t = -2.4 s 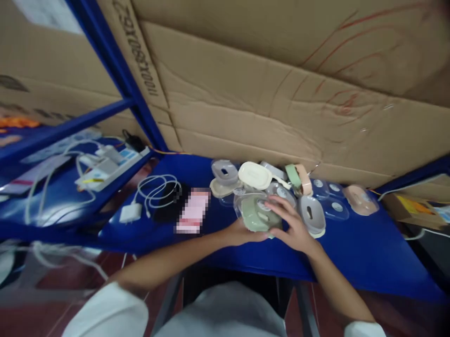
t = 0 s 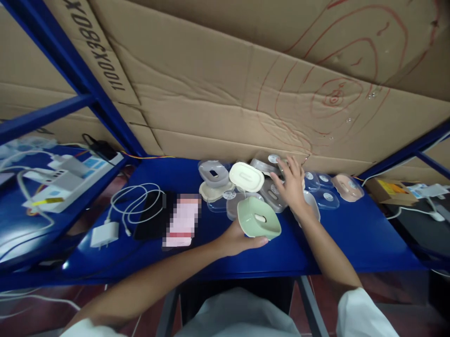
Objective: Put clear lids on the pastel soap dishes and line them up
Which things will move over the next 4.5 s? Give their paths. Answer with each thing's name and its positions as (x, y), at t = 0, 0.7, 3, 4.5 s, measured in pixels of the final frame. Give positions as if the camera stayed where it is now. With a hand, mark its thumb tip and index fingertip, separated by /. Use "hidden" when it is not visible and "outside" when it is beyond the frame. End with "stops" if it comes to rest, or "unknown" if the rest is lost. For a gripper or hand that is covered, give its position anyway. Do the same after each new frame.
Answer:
green soap dish: (259, 219) (265, 169) (231, 164) (231, 164)
cream soap dish tray: hidden (237, 187) (173, 175) (173, 175)
pink soap dish: (347, 187) (347, 187) (335, 174) (267, 205)
clear plastic lid: (350, 185) (350, 185) (347, 174) (313, 182)
beige soap dish tray: hidden hidden (325, 171) (223, 232)
left hand: (269, 242)/(269, 220) (248, 199)/(243, 184) (217, 183)/(207, 155) (236, 239)/(203, 217)
right hand: (273, 176)/(276, 163) (267, 187)/(263, 176) (327, 194)/(350, 179) (270, 227)/(262, 214)

